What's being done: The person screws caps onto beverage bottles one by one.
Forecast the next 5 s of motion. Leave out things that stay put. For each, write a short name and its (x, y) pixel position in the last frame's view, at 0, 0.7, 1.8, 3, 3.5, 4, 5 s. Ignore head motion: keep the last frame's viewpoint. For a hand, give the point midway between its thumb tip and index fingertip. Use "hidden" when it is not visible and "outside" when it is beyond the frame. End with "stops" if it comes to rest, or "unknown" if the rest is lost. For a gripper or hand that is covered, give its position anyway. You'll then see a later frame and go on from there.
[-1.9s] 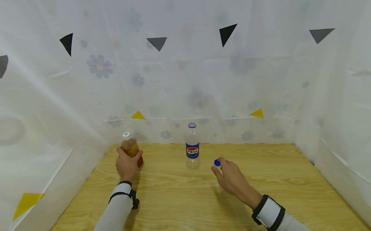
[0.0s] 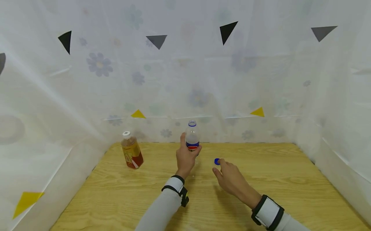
clear Pepsi bottle: (192, 144) (194, 148) (196, 160) stops
blue bottle cap: (217, 161) (217, 161) (217, 161) (216, 160) (216, 154) (216, 150) (219, 151)
left hand: (195, 139) (198, 147) (200, 162) stops
right hand: (217, 167) (218, 168) (219, 154) (218, 161) (218, 156) (214, 149) (217, 151)

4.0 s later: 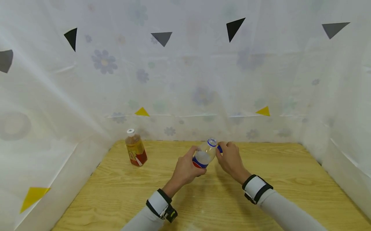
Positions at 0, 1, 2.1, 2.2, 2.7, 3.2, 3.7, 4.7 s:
blue bottle cap: (220, 149) (223, 151) (215, 140) stops
right hand: (219, 148) (222, 150) (215, 141) stops

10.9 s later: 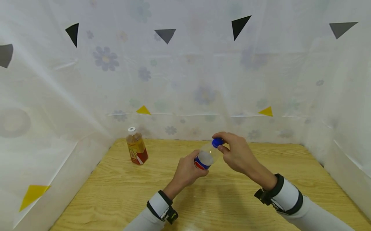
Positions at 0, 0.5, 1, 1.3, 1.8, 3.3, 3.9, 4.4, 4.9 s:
clear Pepsi bottle: (204, 159) (204, 160) (205, 159) (204, 159) (204, 160) (204, 160) (204, 161) (202, 160) (173, 128)
blue bottle cap: (217, 142) (218, 143) (219, 143) (217, 143) (218, 144) (218, 145) (217, 144) (214, 143) (175, 109)
left hand: (208, 162) (209, 162) (209, 162) (208, 162) (209, 162) (209, 163) (208, 163) (206, 161) (181, 133)

